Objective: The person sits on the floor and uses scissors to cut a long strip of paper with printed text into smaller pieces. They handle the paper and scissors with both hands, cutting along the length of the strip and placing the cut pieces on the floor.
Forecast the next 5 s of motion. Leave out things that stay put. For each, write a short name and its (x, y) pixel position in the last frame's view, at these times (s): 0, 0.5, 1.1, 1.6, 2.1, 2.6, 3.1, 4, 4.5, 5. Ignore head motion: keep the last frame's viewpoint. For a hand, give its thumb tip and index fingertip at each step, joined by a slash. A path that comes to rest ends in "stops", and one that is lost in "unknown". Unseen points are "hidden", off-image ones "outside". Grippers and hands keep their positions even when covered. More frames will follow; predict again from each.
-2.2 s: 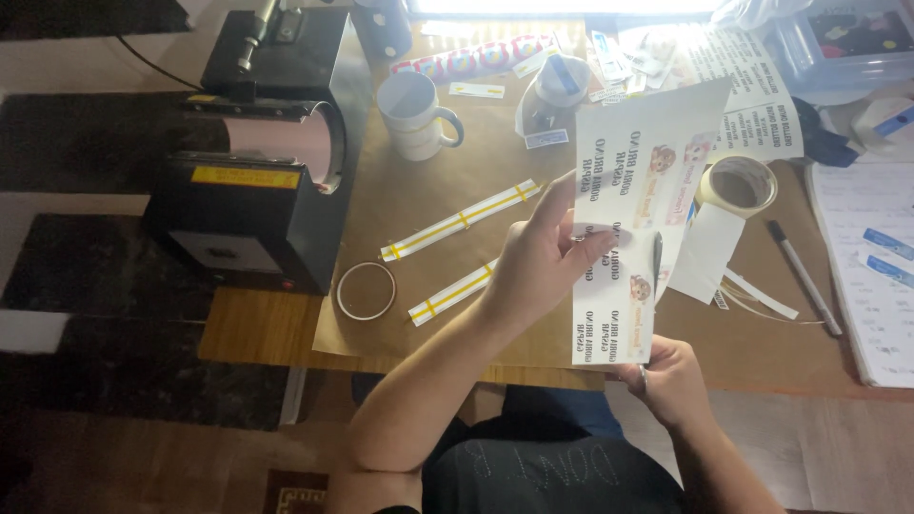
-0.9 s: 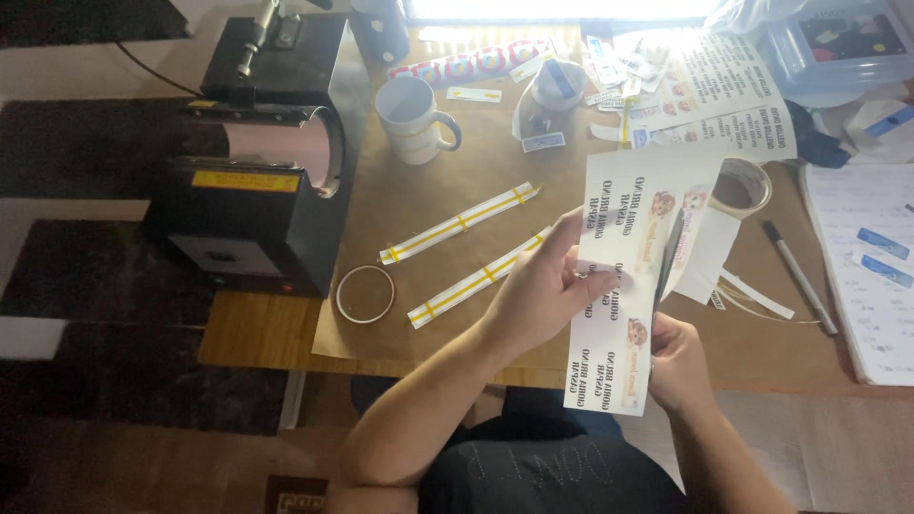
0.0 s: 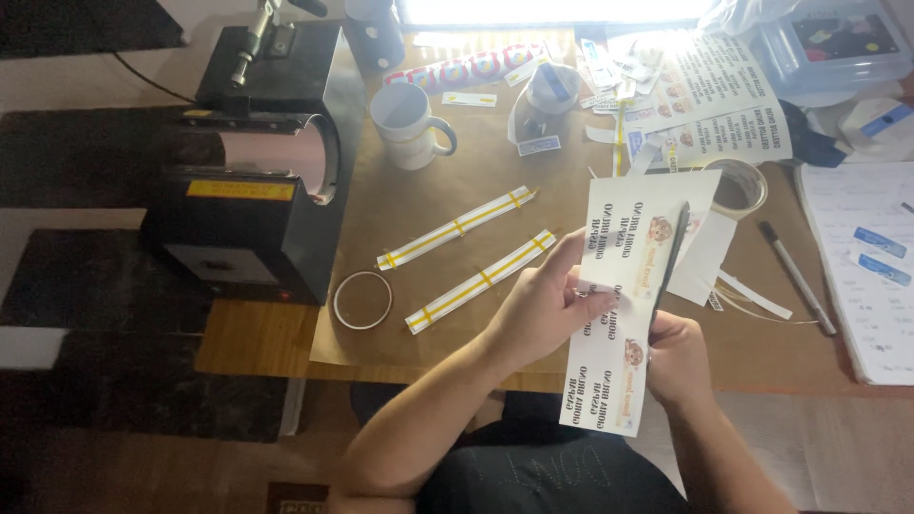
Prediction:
metal scissors: (667, 271) (685, 334) (801, 278) (751, 309) (705, 334) (705, 332) (705, 324) (772, 292) (720, 287) (449, 242)
paper sheet printed with black names: (623, 300) (595, 262) (604, 286) (592, 284) (597, 287) (599, 289) (603, 285) (607, 292) (535, 339) (383, 479)
narrow paper strip with pink print: hidden hidden hidden hidden hidden hidden hidden (650, 283) (647, 296) (479, 239)
left hand: (610, 301)/(604, 228) (589, 283)/(586, 225) (625, 286)/(610, 263) (627, 275)/(623, 246) (636, 274)/(630, 252) (640, 274)/(636, 256) (646, 274)/(640, 253) (660, 263)/(637, 243) (540, 290)/(547, 302) outside
right hand: (591, 333)/(612, 341) (656, 372)/(669, 367) (662, 266)/(698, 250) (725, 354)/(723, 344) (699, 373)/(737, 373) (701, 369)/(740, 375) (701, 361)/(752, 366) (656, 264)/(705, 262) (716, 247)/(716, 244) (492, 207)/(472, 204)

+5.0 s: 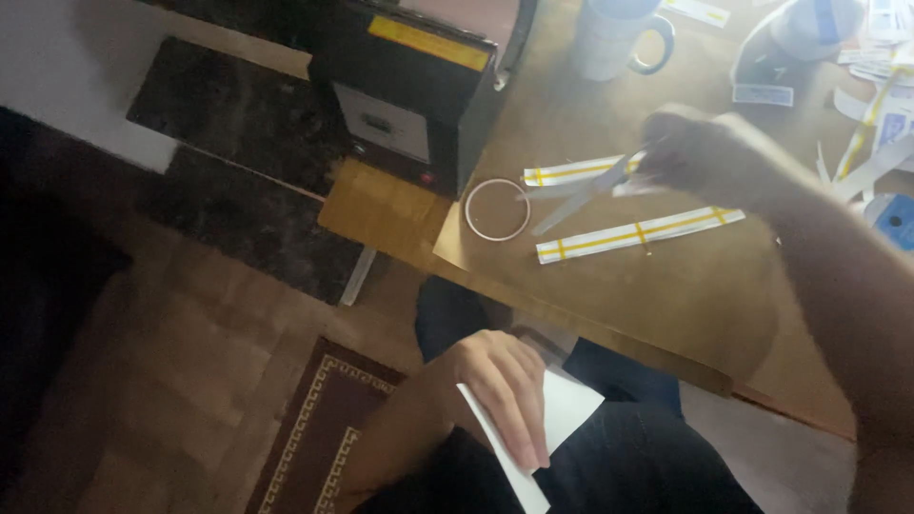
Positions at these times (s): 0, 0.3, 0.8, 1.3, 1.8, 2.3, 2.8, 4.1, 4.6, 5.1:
metal scissors: (607, 178) (567, 196) (825, 132) (743, 192) (906, 278) (862, 320) outside outside (850, 371) (851, 360)
paper sheet printed with black names: (550, 417) (524, 407) (540, 394) (568, 395) (653, 314) (855, 315) outside outside outside outside
narrow paper strip with pink print: (638, 186) (678, 178) (639, 187) (627, 197) (641, 195) stops
left hand: (500, 445)/(537, 463) (460, 429)/(503, 445) (494, 409)/(519, 418) (541, 395)/(558, 392) (687, 245)/(680, 266) outside/(866, 268) outside (871, 279)/(909, 187) (913, 260)/outside (905, 257)/outside
right hand: (681, 154)/(655, 143) (611, 188)/(593, 169) (741, 167)/(713, 163) (702, 225)/(682, 183) (747, 291)/(743, 304) (761, 348)/(771, 333) (794, 331)/(806, 338) outside (774, 397)/(774, 402) (772, 390)/(777, 399)

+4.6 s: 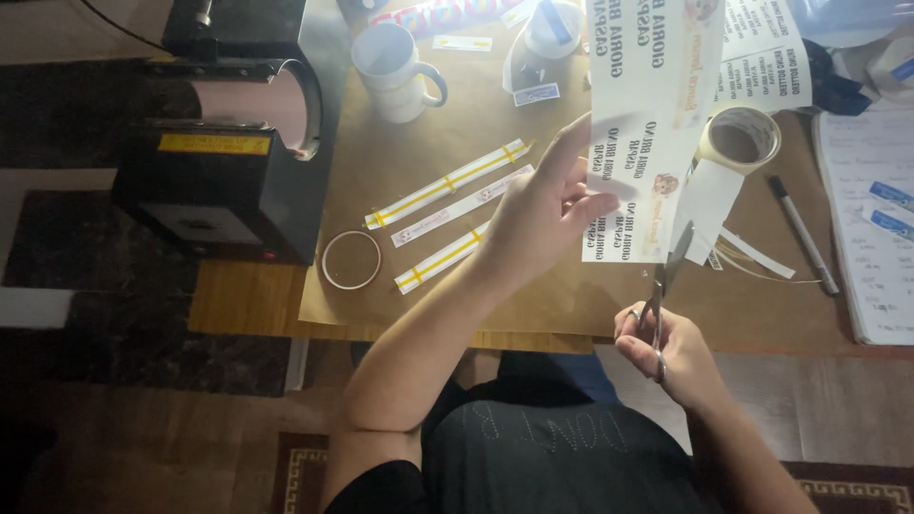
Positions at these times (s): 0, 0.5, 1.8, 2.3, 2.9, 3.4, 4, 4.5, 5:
metal scissors: (658, 293) (655, 284) (655, 282) (656, 282) (655, 280) (654, 292) (648, 305) (655, 330) (668, 275)
paper sheet printed with black names: (643, 128) (634, 130) (638, 129) (644, 129) (643, 130) (649, 133) (647, 140) (647, 170) (638, 191)
left hand: (615, 198)/(602, 110) (609, 197)/(589, 111) (611, 199)/(594, 113) (612, 202)/(597, 118) (616, 205)/(604, 119) (624, 222)/(613, 135) (623, 232)/(615, 141) (627, 254)/(621, 159) (642, 209)/(603, 178)
right hand: (614, 337)/(620, 340) (610, 331)/(619, 337) (612, 329)/(622, 339) (612, 331)/(621, 344) (610, 323)/(624, 345) (607, 315)/(622, 334) (614, 313)/(626, 333) (607, 317)/(630, 328) (619, 324)/(636, 342)

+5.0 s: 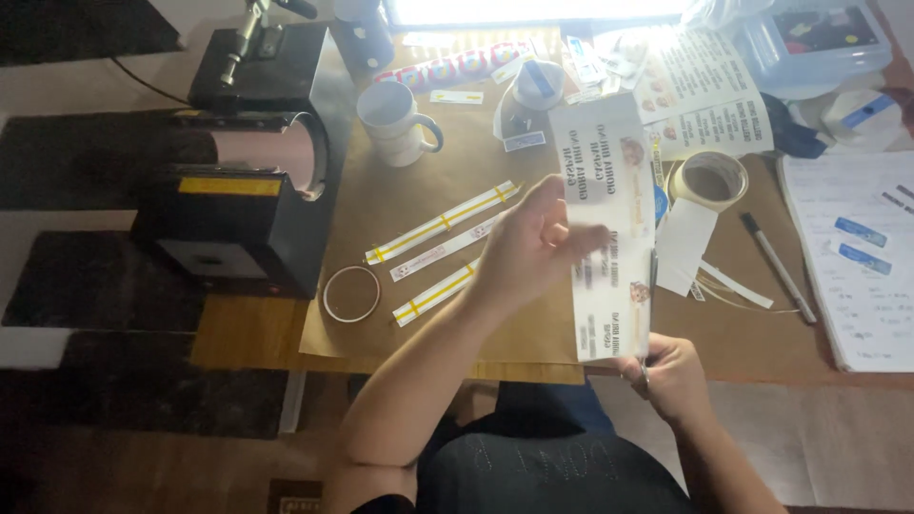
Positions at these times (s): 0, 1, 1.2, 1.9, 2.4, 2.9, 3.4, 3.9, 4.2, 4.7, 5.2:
metal scissors: (651, 307) (663, 276) (670, 269) (677, 266) (676, 261) (685, 259) (714, 228) (775, 218) (748, 260) (637, 280) (610, 290)
paper sheet printed with black names: (610, 228) (623, 270) (631, 282) (630, 294) (628, 293) (628, 307) (630, 264) (596, 273) (544, 256) (515, 220) (528, 222)
left hand: (614, 244)/(579, 217) (605, 261)/(594, 229) (613, 269)/(606, 224) (613, 286)/(612, 229) (611, 286)/(611, 231) (608, 294)/(612, 237) (619, 261)/(613, 197) (577, 287)/(601, 240) (544, 271)/(592, 263) (557, 233)/(582, 237) (559, 246)/(587, 241)
right hand: (609, 355)/(625, 372) (592, 361)/(612, 362) (593, 353)/(612, 352) (591, 340)/(612, 344) (591, 337)/(612, 340) (594, 321)/(610, 327) (658, 258)/(651, 266) (664, 239)/(685, 242) (637, 239)/(662, 239) (588, 326)/(580, 322) (571, 337)/(575, 344)

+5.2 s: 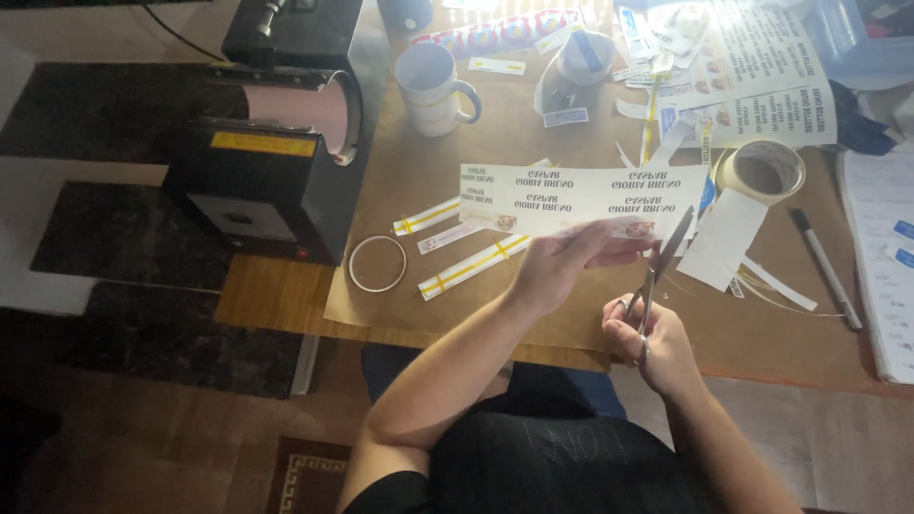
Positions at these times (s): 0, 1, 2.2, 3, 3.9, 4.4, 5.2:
metal scissors: (651, 278) (758, 303) (643, 313) (651, 316) (622, 281) stops
paper sheet printed with black names: (578, 200) (639, 217) (660, 104) (617, 108) (633, 116) (638, 120) (641, 123)
left hand: (611, 227)/(640, 224) (615, 253)/(588, 161) (609, 211)/(623, 98) (587, 194)/(579, 79) (593, 206)/(595, 101) (598, 209)/(604, 108) (605, 215)/(607, 114)
right hand: (605, 323)/(608, 330) (660, 277)/(684, 288) (612, 370)/(620, 373) (603, 372)/(607, 373) (591, 345)/(605, 350) (591, 344)/(604, 349) (591, 338)/(608, 358)

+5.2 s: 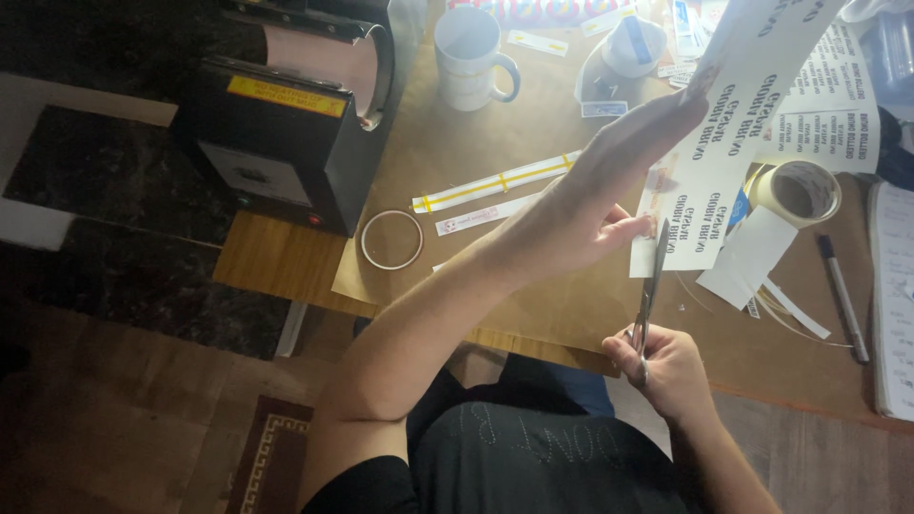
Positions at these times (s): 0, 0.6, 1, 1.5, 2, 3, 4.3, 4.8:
metal scissors: (650, 290) (653, 296) (660, 284) (658, 285) (656, 286) (649, 286) (677, 242) (685, 239)
paper sheet printed with black names: (721, 131) (730, 129) (751, 123) (749, 123) (737, 133) (705, 176) (732, 190) (729, 206)
left hand: (653, 223)/(694, 117) (650, 235)/(693, 127) (655, 254)/(696, 140) (655, 256)/(694, 145) (654, 269)/(692, 154) (655, 220)/(667, 150) (660, 271)/(696, 180) (659, 284)/(696, 200)
right hand: (606, 343)/(621, 364) (607, 340)/(628, 364) (612, 331)/(624, 339) (612, 328)/(629, 346) (610, 328)/(630, 350) (608, 331)/(619, 346) (608, 319)/(620, 336) (608, 313)/(617, 316)

